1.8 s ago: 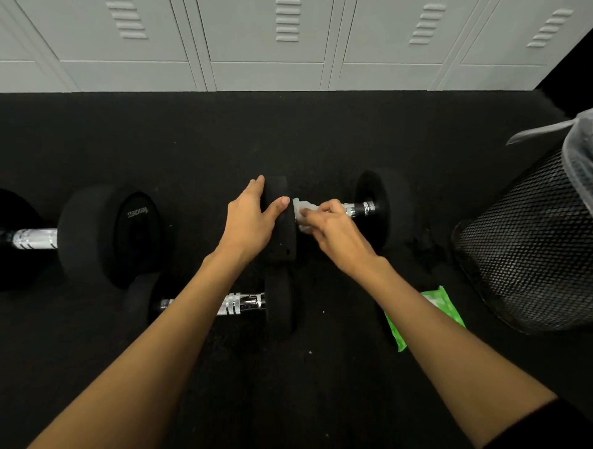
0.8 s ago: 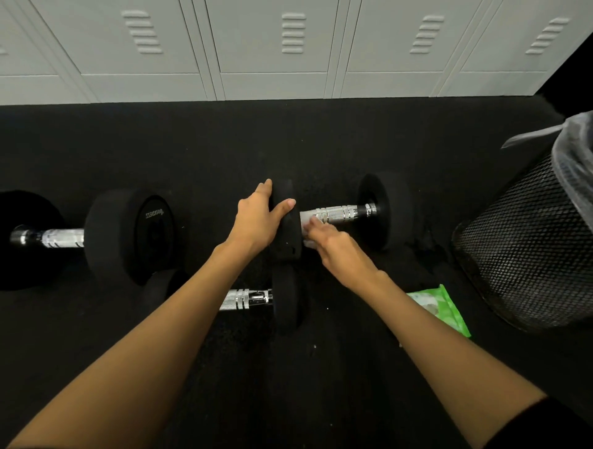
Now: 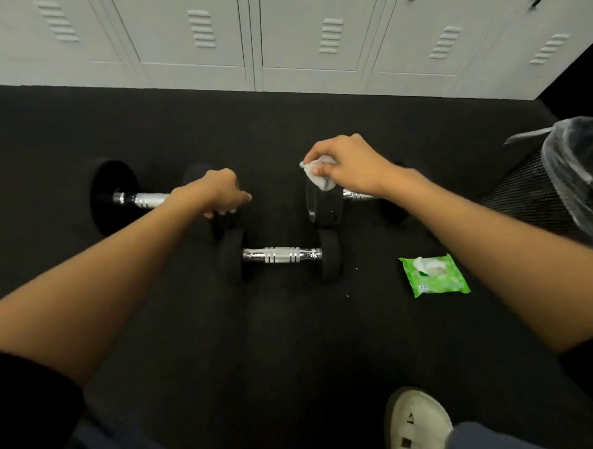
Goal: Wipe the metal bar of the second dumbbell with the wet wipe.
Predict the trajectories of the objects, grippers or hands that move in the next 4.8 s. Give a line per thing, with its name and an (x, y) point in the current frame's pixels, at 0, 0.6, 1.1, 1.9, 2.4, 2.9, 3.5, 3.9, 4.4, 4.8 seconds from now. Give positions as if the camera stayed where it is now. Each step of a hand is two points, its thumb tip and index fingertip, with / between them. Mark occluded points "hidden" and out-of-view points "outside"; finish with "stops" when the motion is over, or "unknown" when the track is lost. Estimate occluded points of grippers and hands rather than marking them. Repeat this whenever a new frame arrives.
white wet wipe: (320, 173) (278, 246) (271, 246) (265, 250) (282, 288) (262, 271) (277, 265) (275, 262) (272, 259) (270, 258)
left hand: (251, 195)/(235, 205) (235, 237)/(228, 242) (234, 238)/(223, 239) (234, 238)/(223, 238) (234, 240)/(221, 238) (234, 240)/(224, 239) stops
right hand: (314, 166)/(306, 166) (281, 240)/(275, 244) (274, 238)/(267, 242) (268, 243)/(262, 244) (294, 279)/(288, 270) (255, 274)/(261, 284) (270, 270)/(270, 283) unknown

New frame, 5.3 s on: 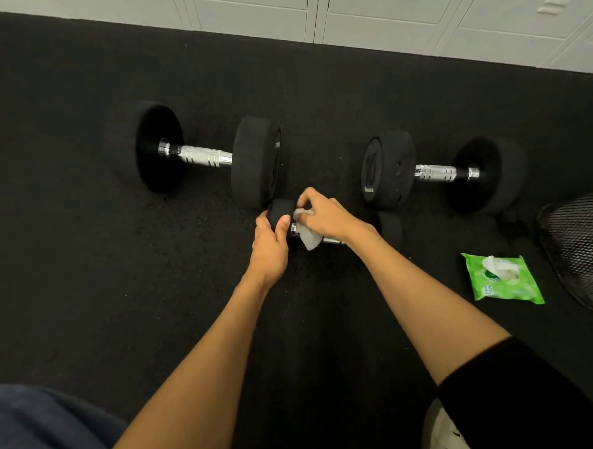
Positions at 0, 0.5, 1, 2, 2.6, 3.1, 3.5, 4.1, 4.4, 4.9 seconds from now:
white wet wipe: (308, 231) (315, 232) (306, 220) (307, 227) (302, 226) (303, 225) (299, 224) (305, 230) (297, 264) (310, 239)
right hand: (296, 213)/(296, 210) (298, 220)/(295, 222) (302, 216)/(295, 219) (310, 222)/(303, 212) (303, 213)/(301, 215) (297, 214)/(295, 218) (304, 215)/(301, 222) (306, 251)/(301, 219) (304, 257)/(295, 255) (309, 240)/(303, 230)

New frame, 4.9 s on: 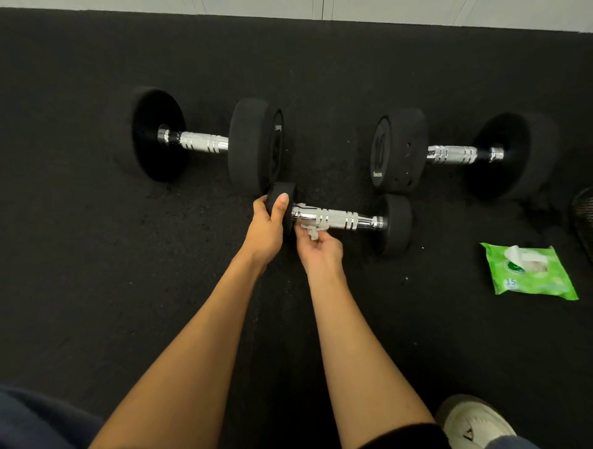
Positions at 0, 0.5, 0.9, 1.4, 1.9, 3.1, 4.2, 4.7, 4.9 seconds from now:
white wet wipe: (313, 228) (309, 229) (307, 228) (308, 229) (298, 199) (298, 208) (332, 228) (335, 184) (349, 202)
left hand: (285, 194)/(268, 192) (284, 194)/(271, 194) (284, 195)/(272, 194) (283, 194)/(270, 192) (284, 195)/(271, 193) (283, 197)/(265, 195) (329, 213)/(340, 221) (338, 181)/(326, 183) (354, 204)/(342, 195)
right hand: (312, 229)/(306, 219) (311, 233)/(305, 222) (313, 230)/(309, 219) (318, 235)/(308, 226) (304, 197)/(305, 195) (307, 212)/(304, 204) (329, 234)/(337, 200) (396, 202)/(409, 196) (397, 202)/(409, 196)

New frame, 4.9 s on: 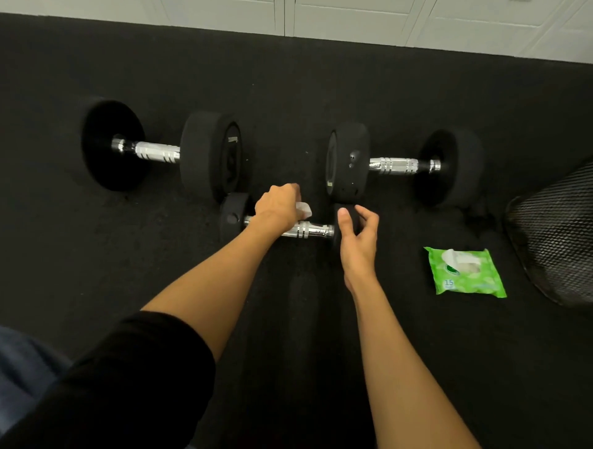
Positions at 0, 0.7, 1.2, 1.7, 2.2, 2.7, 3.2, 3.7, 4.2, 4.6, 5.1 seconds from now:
white wet wipe: (303, 210) (328, 219) (329, 216) (329, 217) (328, 218) (330, 221) (329, 223) (322, 224) (328, 225) (327, 227) (308, 246)
left hand: (307, 212)/(297, 203) (328, 221)/(325, 223) (326, 216)/(325, 221) (323, 215)/(324, 219) (324, 216)/(321, 225) (329, 230)/(330, 206) (318, 230)/(328, 214) (326, 217)/(316, 222) (324, 222)/(320, 223) (313, 252)/(322, 220) (310, 244)/(311, 239)

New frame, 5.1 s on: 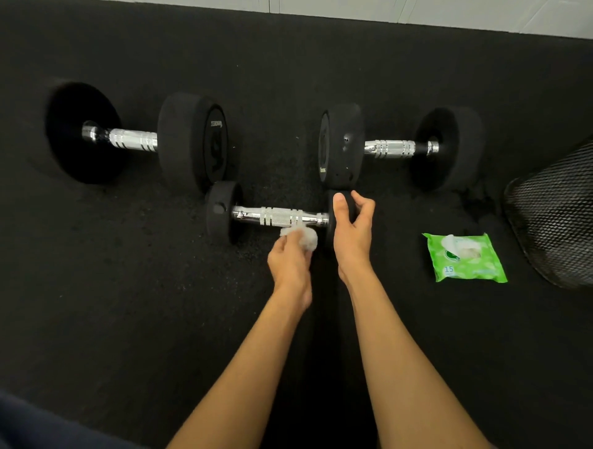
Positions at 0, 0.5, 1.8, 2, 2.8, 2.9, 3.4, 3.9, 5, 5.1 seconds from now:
white wet wipe: (301, 236) (302, 233) (308, 237) (292, 206) (307, 210) (318, 213) (320, 206) (313, 221) (241, 212) (241, 208)
left hand: (303, 234)/(304, 229) (321, 229)/(319, 223) (322, 237)/(318, 230) (301, 217)/(299, 210) (321, 228)/(321, 212) (319, 209)/(313, 214) (322, 206)/(320, 209) (303, 240)/(323, 219) (218, 201)/(209, 193) (217, 201)/(209, 193)
right hand: (340, 196)/(352, 190) (340, 196)/(352, 190) (340, 198)/(352, 192) (340, 198)/(353, 191) (341, 197)/(353, 191) (341, 197)/(353, 191) (340, 196)/(352, 191) (340, 197)/(353, 191) (247, 213)/(242, 212) (248, 203)/(242, 204)

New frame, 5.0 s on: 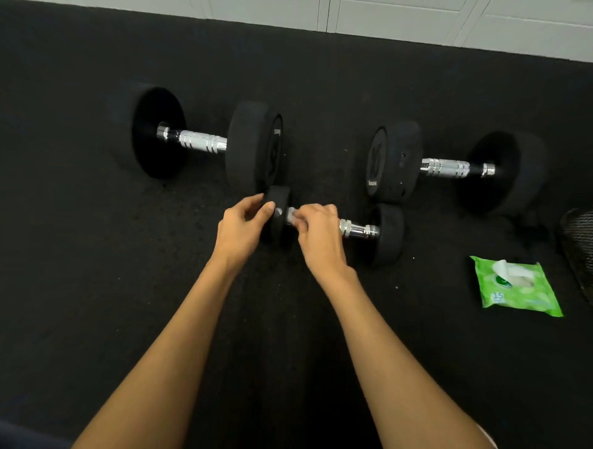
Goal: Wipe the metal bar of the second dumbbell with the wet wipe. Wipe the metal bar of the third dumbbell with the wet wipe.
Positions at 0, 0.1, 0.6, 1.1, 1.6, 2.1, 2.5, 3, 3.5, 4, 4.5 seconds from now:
white wet wipe: (293, 217) (292, 212) (303, 212) (308, 207) (299, 240) (248, 80) outside (145, 77) (211, 134) (216, 133) (223, 137)
left hand: (275, 204)/(264, 195) (274, 204)/(264, 196) (270, 199)/(261, 190) (269, 204)/(261, 193) (268, 208)/(260, 199) (211, 59)/(220, 78) outside (149, 68)/(144, 69) (213, 134)/(219, 133) (214, 129)/(220, 134) (222, 128)/(227, 135)
right hand: (299, 218)/(293, 216) (300, 208)/(294, 208) (298, 213)/(294, 200) (303, 222)/(294, 204) (315, 252)/(296, 228) (250, 62)/(245, 49) outside (212, 51)/(208, 52) (234, 93)/(235, 105) (237, 92)/(238, 108) (238, 95)/(239, 111)

